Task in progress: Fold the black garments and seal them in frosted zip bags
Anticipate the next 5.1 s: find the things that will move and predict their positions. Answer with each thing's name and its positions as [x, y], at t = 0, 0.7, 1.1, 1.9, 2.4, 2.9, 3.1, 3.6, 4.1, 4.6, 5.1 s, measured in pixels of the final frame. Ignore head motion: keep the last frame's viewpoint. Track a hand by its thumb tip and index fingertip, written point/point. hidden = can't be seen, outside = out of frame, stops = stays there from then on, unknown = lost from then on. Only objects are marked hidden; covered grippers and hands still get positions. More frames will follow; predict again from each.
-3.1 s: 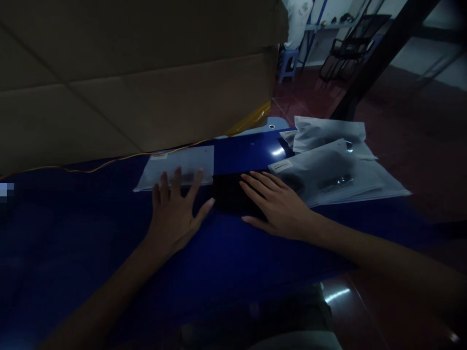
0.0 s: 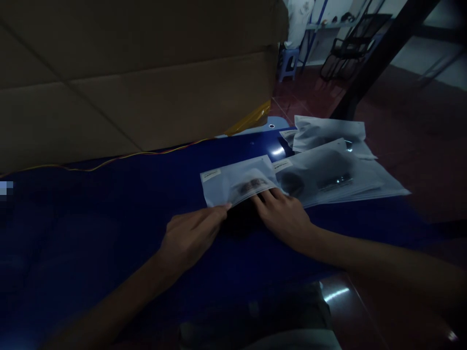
black garment: [241, 213] [241, 210] [244, 198] [235, 190] [238, 185] [242, 187] [243, 187] [245, 187] [245, 186] [237, 181] [232, 182]
frosted zip bag: [239, 181] [237, 182] [238, 185] [235, 183] [239, 181] [244, 186] [245, 186] [247, 186] [247, 185] [237, 180] [230, 179]
left hand: [222, 214]/[232, 209] [223, 210]/[229, 206] [227, 215]/[236, 211] [217, 207]/[224, 203] [208, 208]/[230, 182] [227, 214]/[244, 200] [228, 215]/[245, 201] [225, 215]/[242, 201] [226, 223]/[243, 215] [217, 209]/[224, 206] [207, 211]/[202, 222]
right hand: [264, 198]/[250, 188] [244, 215]/[235, 212] [254, 201]/[237, 193] [235, 218]/[225, 200] [238, 214]/[229, 200] [238, 230]/[234, 233] [237, 234]/[239, 235] [238, 227]/[242, 231] [241, 223]/[247, 230] [257, 193]/[255, 199] [273, 180]/[267, 182]

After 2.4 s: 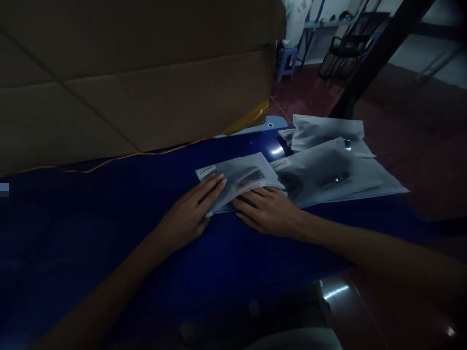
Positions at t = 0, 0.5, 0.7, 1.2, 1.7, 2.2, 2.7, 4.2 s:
black garment: [236, 185] [243, 186] [244, 186] [245, 186] [245, 185] [234, 181] [229, 182] [232, 195]
frosted zip bag: [238, 181] [245, 185] [246, 185] [247, 185] [246, 184] [234, 180] [227, 178] [232, 195]
left hand: [207, 208]/[230, 182] [227, 214]/[243, 200] [227, 215]/[245, 201] [224, 215]/[242, 201] [226, 224]/[242, 215] [216, 209]/[223, 206] [206, 211]/[201, 222] [231, 220]/[233, 188]
right hand: [238, 214]/[229, 200] [237, 230]/[234, 233] [237, 235]/[239, 235] [238, 227]/[241, 231] [241, 223]/[246, 230] [256, 193]/[254, 199] [272, 179]/[267, 182] [238, 227]/[231, 185]

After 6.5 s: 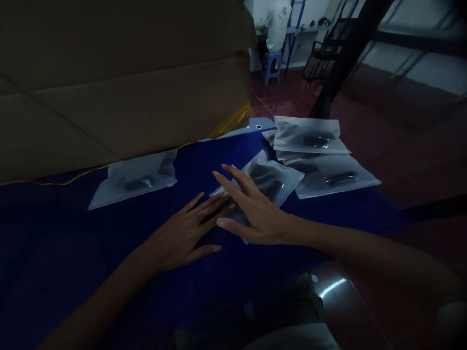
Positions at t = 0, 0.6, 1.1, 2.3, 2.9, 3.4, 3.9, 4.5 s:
frosted zip bag: [257, 193] [236, 193] [221, 188] [205, 187] [210, 186] [215, 179] [219, 176] [221, 180]
black garment: [259, 192] [235, 195] [221, 191] [206, 190] [210, 187] [214, 183] stops
left hand: [224, 252]/[235, 209] [210, 228]/[209, 187] [199, 212]/[211, 189] [219, 224]/[227, 225] [212, 215]/[221, 216] [191, 203]/[196, 205] [196, 203]/[194, 197] [197, 207]/[202, 207]
right hand: [217, 226]/[215, 173] [231, 229]/[215, 194] [254, 194]/[225, 179] [231, 221]/[229, 221] [240, 218]/[238, 222] [265, 190]/[263, 197] [268, 184]/[264, 191] [229, 226]/[213, 218]

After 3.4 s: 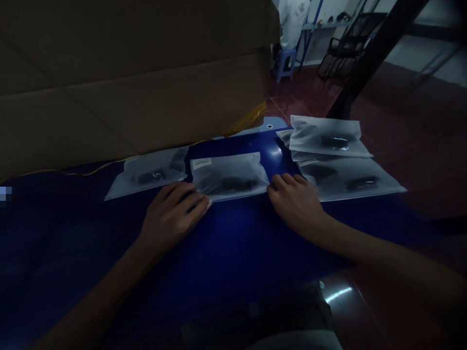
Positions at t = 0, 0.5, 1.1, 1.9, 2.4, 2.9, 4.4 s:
frosted zip bag: [229, 177] [233, 174] [238, 179] [242, 190] [240, 196] [228, 171] [226, 158]
black garment: [229, 181] [233, 178] [235, 181] [238, 205] [240, 251] [229, 218] [244, 217]
left hand: [205, 199]/[209, 201] [209, 199]/[208, 193] [211, 203]/[217, 204] [216, 213]/[232, 189] [222, 225]/[231, 195] [205, 200]/[218, 190] [223, 218]/[221, 215]
right hand: [278, 190]/[275, 197] [282, 184]/[277, 192] [242, 224]/[227, 215] [243, 210]/[235, 207] [243, 258]/[242, 255] [241, 226]/[233, 223] [245, 255]/[232, 217]

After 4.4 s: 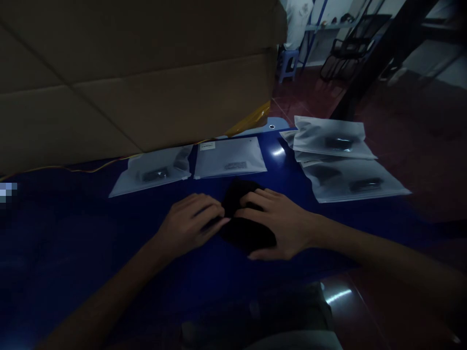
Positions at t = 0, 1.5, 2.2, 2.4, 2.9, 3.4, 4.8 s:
black garment: [247, 216] [238, 198] [233, 199] [236, 203] [243, 234] [243, 234] [242, 229]
left hand: [226, 217]/[224, 214] [199, 197]/[204, 183] [198, 197]/[199, 193] [200, 221]/[203, 218] [208, 222]/[225, 223] [225, 247]/[235, 201] [225, 244]/[230, 197]
right hand: [248, 254]/[235, 216] [263, 191]/[256, 171] [271, 191]/[260, 184] [274, 205]/[263, 202] [307, 279]/[271, 269] [281, 223]/[268, 216] [267, 188]/[256, 173]

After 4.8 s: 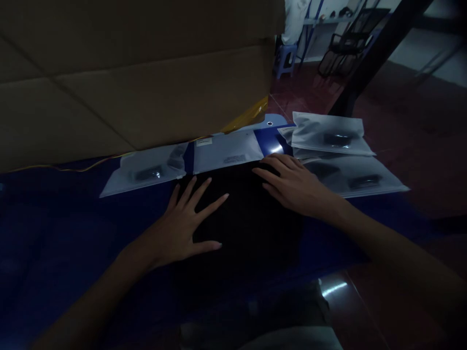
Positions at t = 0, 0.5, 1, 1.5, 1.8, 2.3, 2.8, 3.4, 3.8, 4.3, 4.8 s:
black garment: [239, 228] [240, 227] [238, 227] [238, 225] [239, 223] [238, 213] [229, 222] [235, 203] [237, 201] [241, 199] [244, 203]
right hand: [265, 187]/[254, 171] [252, 205]/[244, 176] [257, 208]/[245, 178] [266, 231]/[255, 214] [300, 255]/[271, 231] [287, 232]/[280, 231] [270, 199]/[281, 208] [256, 190]/[253, 167] [257, 191]/[250, 167] [263, 190]/[272, 169] [266, 189]/[269, 180]

